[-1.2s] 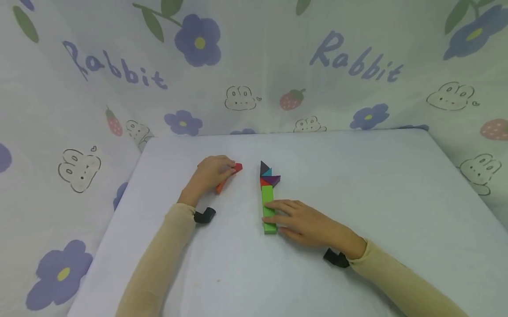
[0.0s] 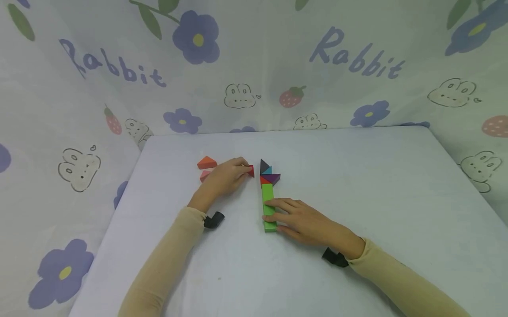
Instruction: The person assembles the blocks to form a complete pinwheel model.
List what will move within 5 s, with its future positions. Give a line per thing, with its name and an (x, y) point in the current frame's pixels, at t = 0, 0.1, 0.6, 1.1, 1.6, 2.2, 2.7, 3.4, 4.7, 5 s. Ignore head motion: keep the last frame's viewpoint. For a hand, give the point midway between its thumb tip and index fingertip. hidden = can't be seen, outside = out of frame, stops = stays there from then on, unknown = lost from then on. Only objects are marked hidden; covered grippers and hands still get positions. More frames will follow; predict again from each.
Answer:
orange triangle block: (207, 163) (207, 163) (207, 163) (207, 163) (207, 163) (207, 163) (211, 162) (212, 161) (237, 169) (243, 173)
left hand: (244, 174) (245, 174) (249, 174) (250, 175) (218, 153) (193, 158) (201, 162) (202, 161) (226, 170) (233, 174)

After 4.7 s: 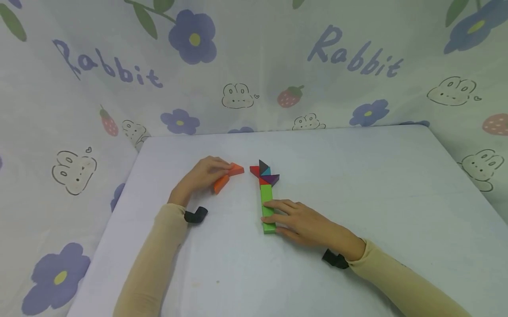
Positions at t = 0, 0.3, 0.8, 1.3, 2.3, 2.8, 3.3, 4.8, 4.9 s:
orange triangle block: (235, 170) (242, 174) (246, 174) stops
small pink triangle block: hidden hidden hidden hidden hidden (207, 178) (219, 178) (223, 178) (225, 179)
left hand: (224, 171) (231, 175) (237, 175) (240, 175) (237, 170) (204, 168) (217, 182) stops

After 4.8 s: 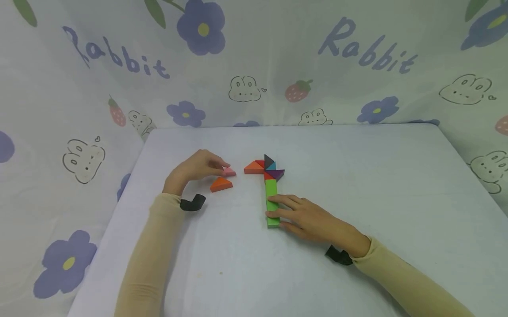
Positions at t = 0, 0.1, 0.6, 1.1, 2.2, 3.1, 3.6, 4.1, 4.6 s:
small pink triangle block: (229, 172) (230, 173) (236, 176) (240, 177) (254, 176) (259, 175) stops
left hand: (220, 172) (222, 173) (226, 174) (231, 180) (243, 182) (249, 180) (250, 180) (250, 180) (223, 172)

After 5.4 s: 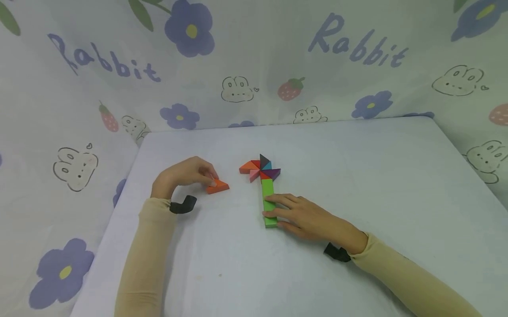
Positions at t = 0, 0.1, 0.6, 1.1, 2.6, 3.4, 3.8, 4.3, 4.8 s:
orange triangle block: (217, 187) (218, 187) (218, 187) (226, 189) (246, 193) (251, 189) (255, 187) (258, 184) (258, 184)
left hand: (209, 185) (209, 185) (210, 185) (218, 188) (237, 194) (243, 190) (247, 191) (250, 187) (250, 186)

